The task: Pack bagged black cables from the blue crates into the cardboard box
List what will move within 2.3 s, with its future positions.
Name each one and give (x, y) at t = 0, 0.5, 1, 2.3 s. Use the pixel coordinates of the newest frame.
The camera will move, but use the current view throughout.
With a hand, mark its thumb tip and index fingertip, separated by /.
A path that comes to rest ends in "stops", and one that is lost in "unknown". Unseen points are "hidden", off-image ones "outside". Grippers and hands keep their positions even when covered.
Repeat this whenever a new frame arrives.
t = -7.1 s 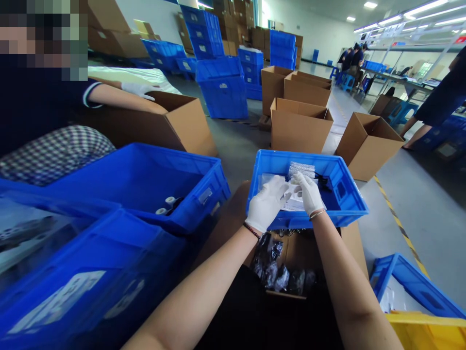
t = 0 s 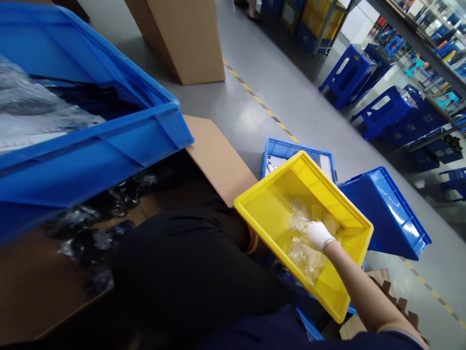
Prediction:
small clear plastic bag: (299, 219) (248, 180) outside outside
right hand: (301, 238)/(305, 238) (243, 183)/(252, 193) outside outside

